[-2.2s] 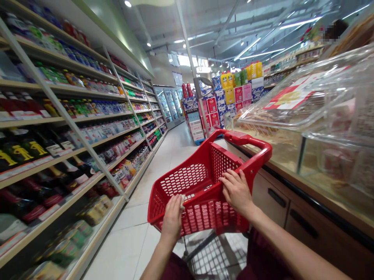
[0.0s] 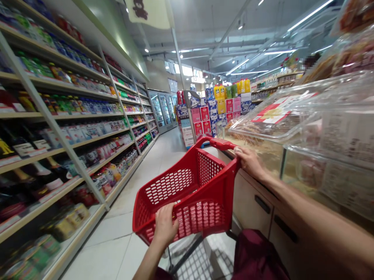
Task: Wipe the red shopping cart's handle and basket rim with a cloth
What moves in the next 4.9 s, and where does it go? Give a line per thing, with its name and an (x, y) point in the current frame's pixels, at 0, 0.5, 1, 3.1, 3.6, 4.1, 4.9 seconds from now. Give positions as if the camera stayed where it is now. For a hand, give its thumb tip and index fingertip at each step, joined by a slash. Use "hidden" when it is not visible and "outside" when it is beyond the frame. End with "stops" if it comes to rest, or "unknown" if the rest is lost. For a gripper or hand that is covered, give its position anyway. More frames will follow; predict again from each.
red shopping cart: (188, 192) (187, 192) (187, 193) (196, 192) (192, 191) (186, 187) (184, 184)
small white cloth: (237, 151) (226, 156) hidden (224, 162) (225, 158) (226, 151) (228, 158)

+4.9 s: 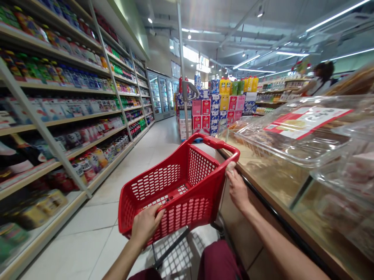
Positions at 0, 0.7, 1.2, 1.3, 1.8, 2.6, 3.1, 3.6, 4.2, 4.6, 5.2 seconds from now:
red shopping cart: (177, 191) (181, 188) (179, 187) (179, 189) (176, 192) (169, 195) (169, 189) (168, 190) (169, 190) (167, 192) (166, 195)
small white cloth: (231, 167) (232, 170) (215, 174) (206, 197) (185, 216) (154, 243) (177, 196) (191, 197) (211, 180) (219, 172) (220, 152)
left hand: (162, 210)/(160, 214) (160, 209)/(160, 210) (159, 210)/(158, 213) (159, 211)/(158, 214) (141, 225)/(146, 216) (123, 218)/(131, 215) (157, 212)/(160, 207) (167, 210)/(165, 201) (166, 212)/(165, 201) stops
right hand: (235, 186)/(226, 175) (234, 191)/(228, 178) (222, 195)/(213, 184) (217, 203)/(206, 193) (194, 224)/(179, 216) (161, 246)/(151, 242) (186, 217)/(176, 210) (200, 208)/(191, 201) (218, 194)/(210, 185) (228, 187)/(218, 177) (223, 163)/(214, 156)

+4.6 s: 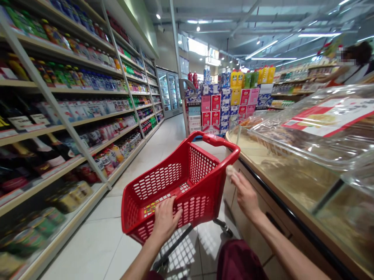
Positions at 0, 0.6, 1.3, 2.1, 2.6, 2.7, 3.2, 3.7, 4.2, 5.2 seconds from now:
red shopping cart: (178, 189) (176, 191) (176, 191) (181, 188) (182, 182) (182, 181) (185, 178) (189, 175) (193, 174) (191, 172)
small white cloth: (230, 171) (230, 151) (227, 150) (213, 160) (190, 178) (184, 184) (195, 176) (200, 188) (201, 194) (208, 215)
left hand: (177, 209)/(175, 198) (177, 210)/(175, 198) (178, 211)/(177, 198) (188, 213)/(182, 193) (166, 217)/(164, 205) (168, 217)/(166, 204) (177, 219)/(174, 202) (184, 217)/(182, 199) (183, 213)/(188, 198) (192, 212)/(198, 201)
right hand: (238, 186)/(229, 176) (233, 161)/(224, 154) (226, 164)/(218, 159) (215, 173)/(206, 166) (198, 185)/(190, 180) (194, 188)/(186, 184) (199, 189)/(190, 183) (211, 201)/(201, 193) (208, 213)/(198, 204) (220, 220)/(210, 211)

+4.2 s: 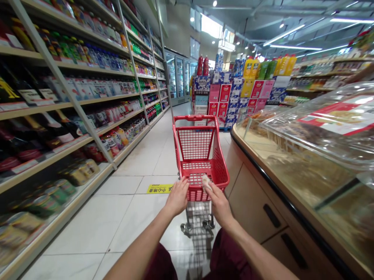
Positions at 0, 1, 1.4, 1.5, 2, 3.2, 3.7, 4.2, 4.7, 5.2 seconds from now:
red shopping cart: (199, 162) (196, 159) (196, 158) (198, 160) (197, 160) (193, 161) stops
small white cloth: (205, 180) (209, 200) (217, 196) (222, 196) (230, 189) (210, 189) (223, 178) (205, 185) (193, 188) (213, 183)
left hand: (186, 196)/(191, 183) (194, 196)/(200, 187) (194, 198)/(200, 187) (194, 198)/(201, 187) (199, 200)/(204, 188) (205, 201)/(210, 198) (189, 203)/(193, 188) (188, 203)/(190, 188) (187, 204)/(189, 187) (186, 206)/(189, 188)
right hand: (210, 198)/(201, 189) (220, 206)/(211, 197) (228, 205)/(219, 195) (232, 205)/(224, 193) (238, 205)/(230, 192) (221, 193)/(214, 183) (224, 188)/(215, 180) (214, 195)/(205, 185) (203, 199)/(195, 190) (217, 195)/(209, 185)

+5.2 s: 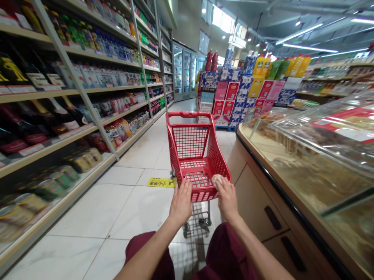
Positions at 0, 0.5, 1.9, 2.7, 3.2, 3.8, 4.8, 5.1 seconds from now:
small white cloth: (216, 180) (221, 179) (220, 180) (200, 182) (219, 178) (204, 182) (201, 183) (215, 180)
right hand: (220, 192)/(212, 182) (220, 193)/(213, 182) (222, 194)/(215, 183) (211, 193)/(204, 182) (219, 192)/(213, 180) (214, 192)/(206, 181) (211, 196)/(203, 184) (218, 196)/(210, 183)

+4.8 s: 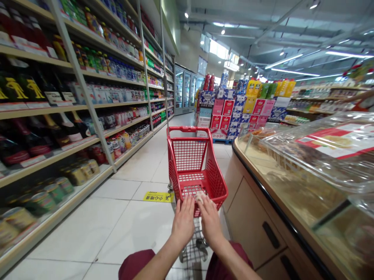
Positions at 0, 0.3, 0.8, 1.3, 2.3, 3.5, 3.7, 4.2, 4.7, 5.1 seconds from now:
red shopping cart: (194, 171) (194, 171) (193, 171) (194, 172) (194, 172) (180, 179) (179, 179) stops
small white cloth: (200, 197) (213, 194) (201, 197) (224, 192) (217, 193) (220, 182) (213, 180) (202, 178) (193, 180) (195, 181)
left hand: (192, 217)/(194, 199) (190, 219)/(194, 199) (188, 219)/(194, 200) (188, 220)/(194, 201) (187, 203)/(185, 204) (180, 189)/(183, 179) (182, 190)/(186, 180) (168, 188)/(170, 177) (169, 193)/(172, 178) (164, 193)/(168, 178)
right hand: (210, 210)/(201, 198) (216, 210)/(208, 196) (214, 209)/(205, 198) (222, 208)/(216, 194) (222, 205)/(215, 193) (222, 196)/(217, 183) (215, 191)/(208, 179) (207, 190)/(199, 178) (207, 192)/(199, 181) (204, 193)/(197, 182)

